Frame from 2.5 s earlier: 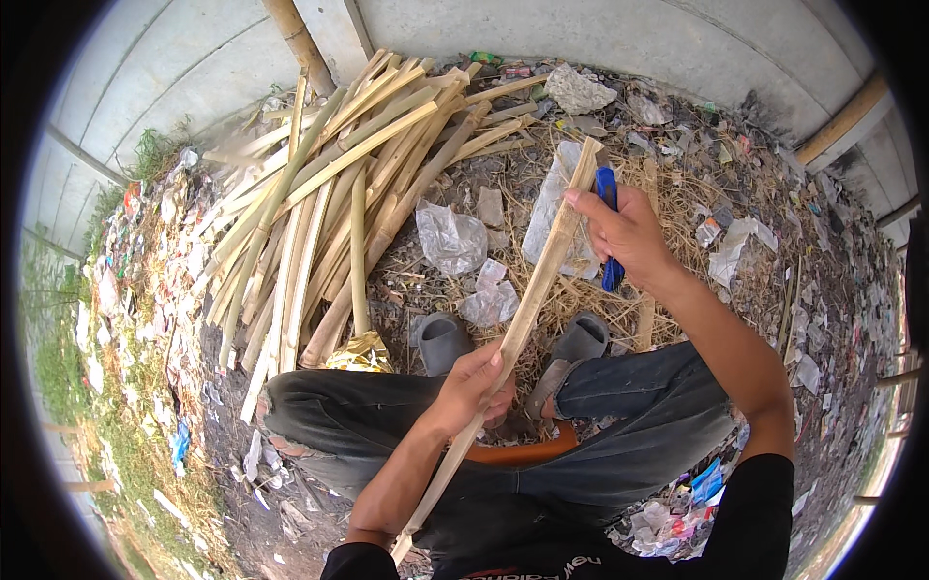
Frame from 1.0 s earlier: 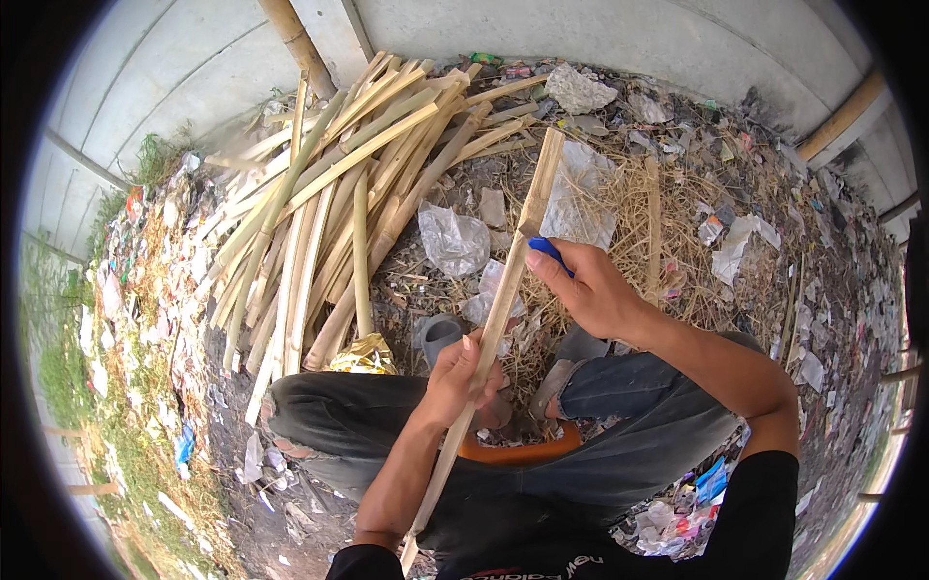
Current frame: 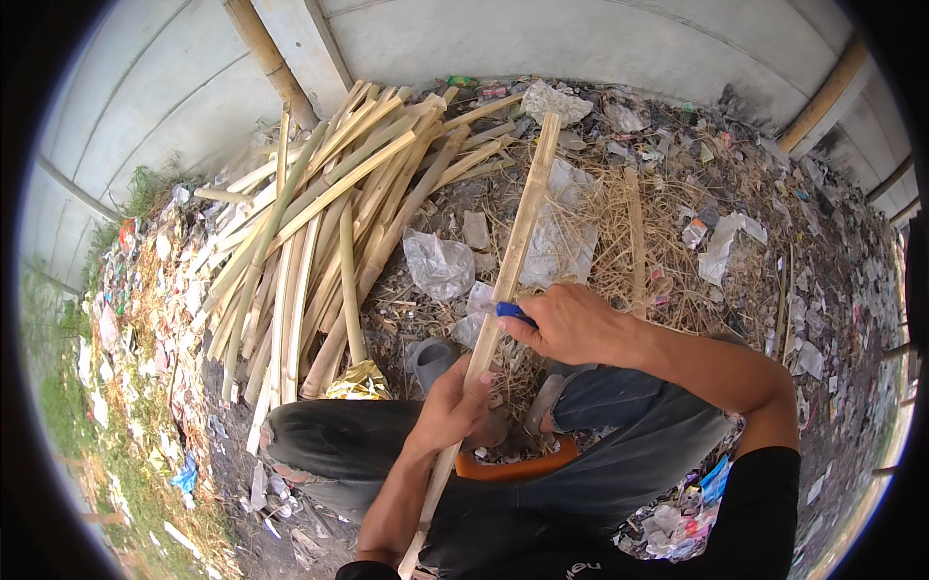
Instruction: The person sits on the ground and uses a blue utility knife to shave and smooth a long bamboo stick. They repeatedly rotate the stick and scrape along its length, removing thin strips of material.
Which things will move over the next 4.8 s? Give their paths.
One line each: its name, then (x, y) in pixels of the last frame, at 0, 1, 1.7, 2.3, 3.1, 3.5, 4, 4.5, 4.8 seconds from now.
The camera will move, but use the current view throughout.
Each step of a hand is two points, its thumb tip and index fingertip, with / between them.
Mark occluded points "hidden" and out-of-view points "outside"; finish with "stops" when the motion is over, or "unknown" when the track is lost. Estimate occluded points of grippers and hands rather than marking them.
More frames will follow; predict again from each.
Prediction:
long split bamboo stick: (488, 336) (485, 330) (477, 330) (485, 327) (488, 331) (519, 309) (481, 317) (498, 316) (480, 324)
blue utility knife: (515, 313) (540, 233) (512, 290) (660, 141) (516, 286) (580, 192) (496, 330) (534, 272) (487, 354)
left hand: (488, 371)/(498, 371) (484, 371)/(483, 365) (477, 367)/(476, 365) (482, 380)/(485, 378) (477, 379)/(487, 355) (495, 397)/(499, 352) (480, 376)/(482, 345) (485, 386)/(486, 349) (477, 377)/(476, 340)
right hand: (507, 314)/(541, 315) (525, 244)/(564, 255) (500, 310)/(534, 303) (644, 128)/(656, 160) (491, 298)/(518, 308) (564, 200)/(577, 226) (491, 325)/(521, 309) (518, 280)/(552, 285) (477, 366)/(512, 348)

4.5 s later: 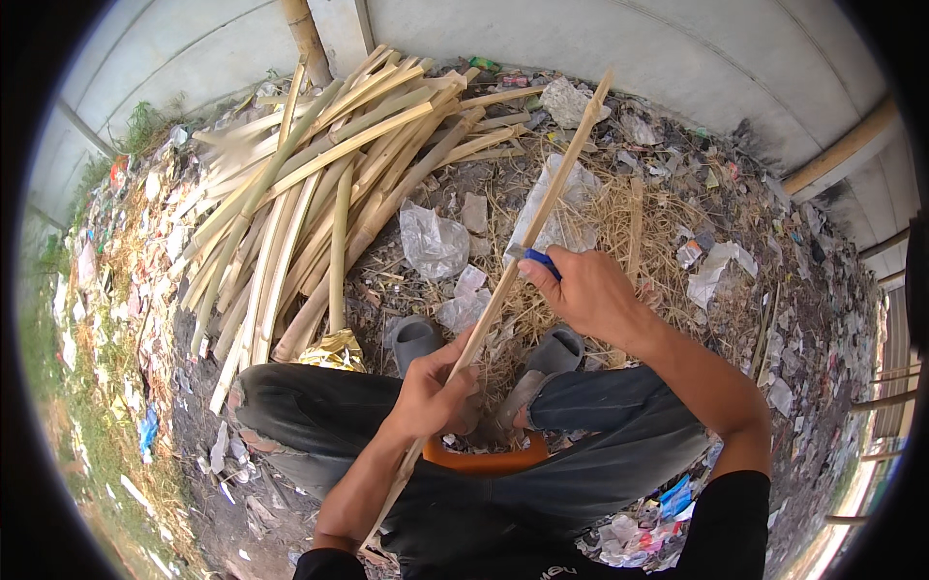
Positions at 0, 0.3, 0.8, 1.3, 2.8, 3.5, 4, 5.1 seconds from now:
long split bamboo stick: (496, 302) (477, 307) (491, 315) (480, 319) (469, 294) (482, 305) (527, 287) (482, 303)
blue utility knife: (543, 262) (482, 339) (589, 207) (542, 234) (513, 257) (564, 196) (655, 157) (564, 204)
left hand: (473, 371)/(479, 333) (467, 361)/(471, 323) (468, 377)/(476, 356) (456, 377)/(459, 351) (446, 363)/(445, 326) (450, 378)/(452, 339) (466, 394)/(472, 352) (461, 380)/(462, 345)
right hand: (527, 268)/(558, 279) (472, 350)/(507, 336) (571, 207)/(596, 231) (510, 266)/(543, 270) (493, 277)/(527, 277) (546, 203)/(566, 227) (636, 144)/(632, 177) (558, 208)/(564, 212)

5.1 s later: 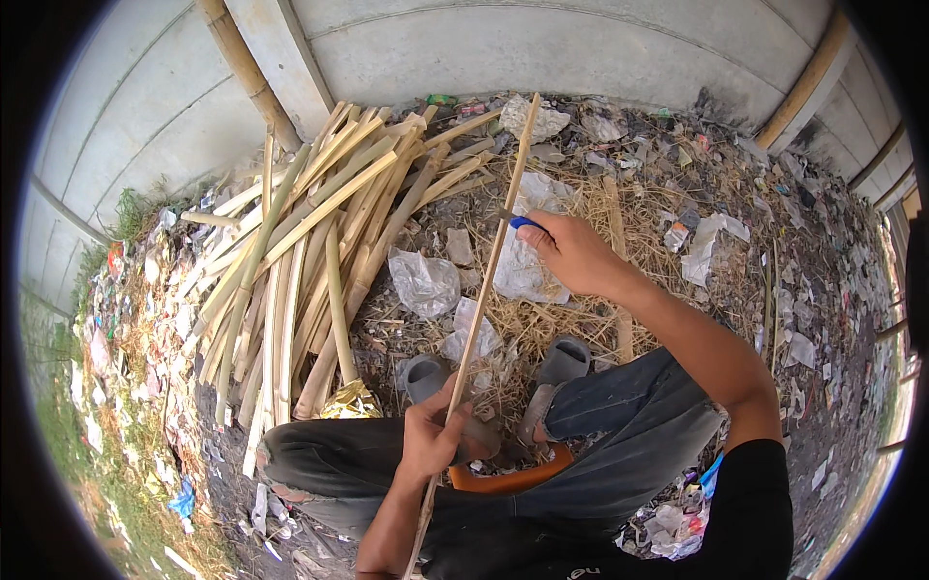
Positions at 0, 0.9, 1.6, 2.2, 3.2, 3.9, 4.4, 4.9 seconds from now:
long split bamboo stick: (473, 333) (459, 326) (458, 318) (454, 322) (504, 311) (499, 290) stops
blue utility knife: (527, 225) (477, 345) (460, 378) (465, 355) (556, 216) (529, 225) (536, 235) (558, 252)
left hand: (467, 408)/(463, 375) (459, 400)/(454, 366) (457, 396)/(457, 365) (460, 399)/(458, 367) (489, 423)/(486, 376) (474, 419)/(472, 374) (475, 415)/(469, 371) (478, 421)/(475, 375)
right hand: (521, 230)/(530, 232) (472, 332)/(494, 334) (455, 383)/(473, 378) (456, 359)/(480, 360) (527, 190)/(532, 219) (527, 229)/(540, 249) (517, 235)/(542, 255) (522, 229)/(567, 269)

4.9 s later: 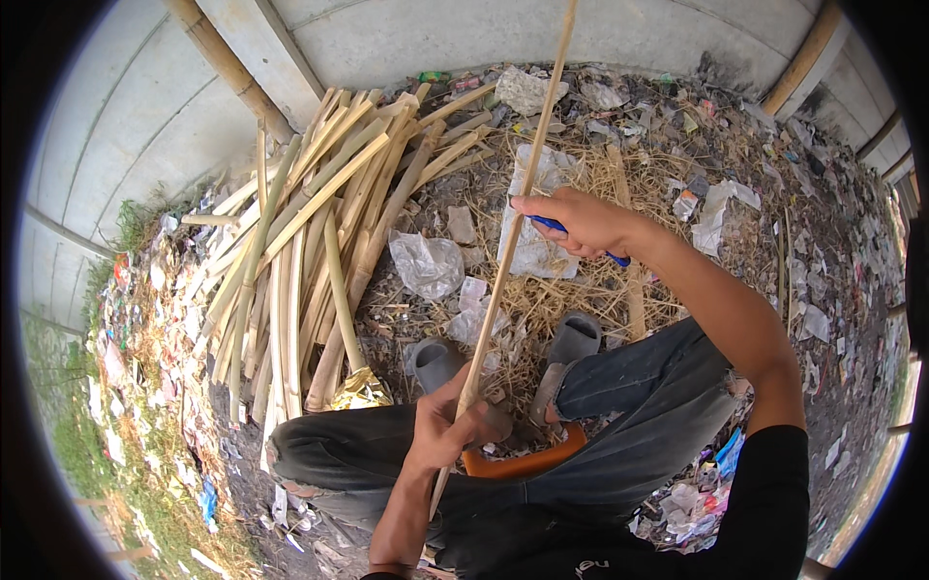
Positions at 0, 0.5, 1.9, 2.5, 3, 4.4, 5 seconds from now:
blue utility knife: (559, 228) (543, 210) (566, 250) (562, 256) (555, 265) (520, 273) (521, 283)
right hand: (518, 205)/(569, 245) (513, 215)/(563, 245) (518, 228)/(570, 268) (517, 236)/(572, 278) (509, 242)/(559, 284) (492, 285)/(550, 297) (492, 292)/(546, 312)

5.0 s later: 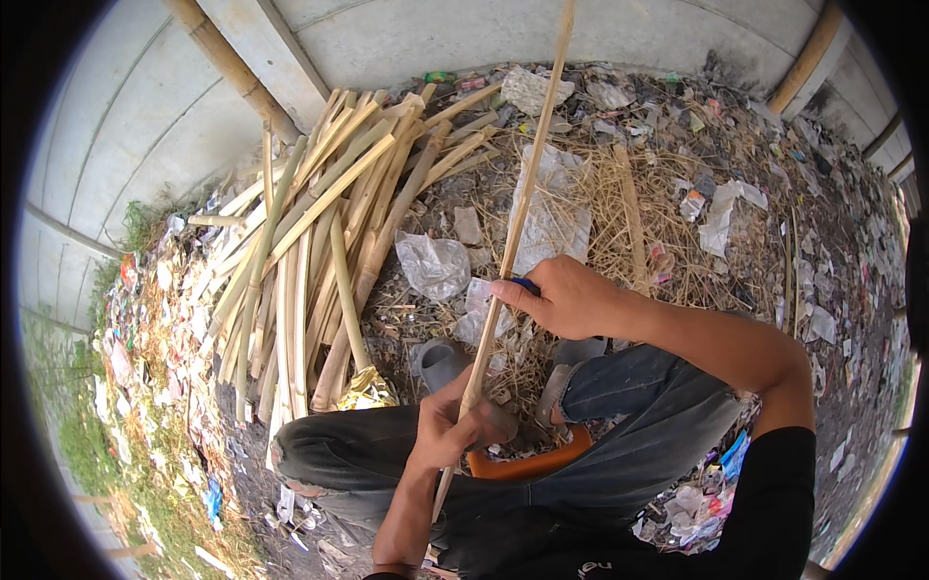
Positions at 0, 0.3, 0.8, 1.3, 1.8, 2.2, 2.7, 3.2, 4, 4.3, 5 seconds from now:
long split bamboo stick: (507, 270) (505, 270) (509, 269) (511, 270) (509, 271) (509, 272) (507, 273) (507, 274) (504, 275) (511, 277) (454, 314)
blue utility knife: (525, 286) (527, 285) (547, 317) (546, 328) (542, 343) (515, 328) (511, 339) (508, 353) (504, 363) (503, 373) (528, 268)
left hand: (481, 410)/(481, 361) (481, 411)/(481, 363) (487, 408)/(487, 363) (489, 409)/(485, 362) (484, 408)/(485, 362) (487, 408)/(483, 359) (485, 407)/(483, 361) (489, 405)/(484, 360) (489, 403)/(487, 363) (493, 402)/(495, 375) (472, 379)/(454, 346)
right hand: (496, 294)/(551, 314) (495, 291)/(551, 316) (498, 300)/(552, 337) (493, 311)/(545, 345) (487, 322)/(547, 359) (483, 335)/(543, 353) (480, 354)/(535, 362) (479, 367)/(534, 372) (476, 378)/(522, 385) (474, 385)/(524, 390) (507, 293)/(520, 265)

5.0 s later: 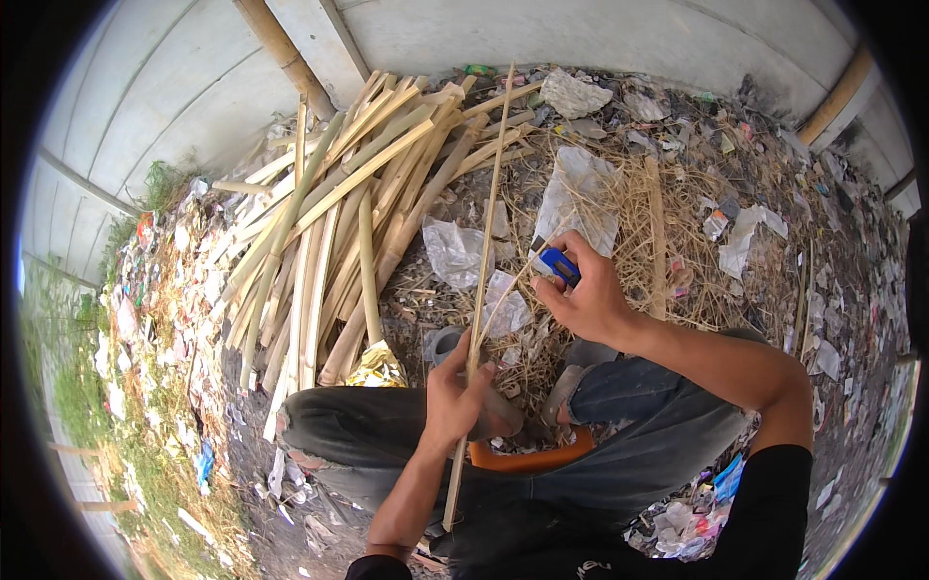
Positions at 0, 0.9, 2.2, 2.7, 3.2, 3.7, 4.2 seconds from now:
long split bamboo stick: (479, 302) (506, 295) (462, 244) (501, 249) (493, 246) (501, 248) (502, 234)
blue utility knife: (559, 264) (519, 356) (570, 231) (498, 365) (492, 364) (512, 298) (523, 246)
left hand: (489, 368)/(474, 333) (499, 378)/(484, 335) (453, 377)/(469, 326) (491, 376)/(495, 343) (477, 385)/(491, 354) (482, 383)/(492, 359) (479, 390)/(494, 354)
right hand: (536, 285)/(551, 260) (510, 371)/(516, 347) (555, 243)/(583, 212) (490, 383)/(519, 356) (489, 374)/(522, 349) (499, 314)/(538, 299) (510, 259)/(546, 260)

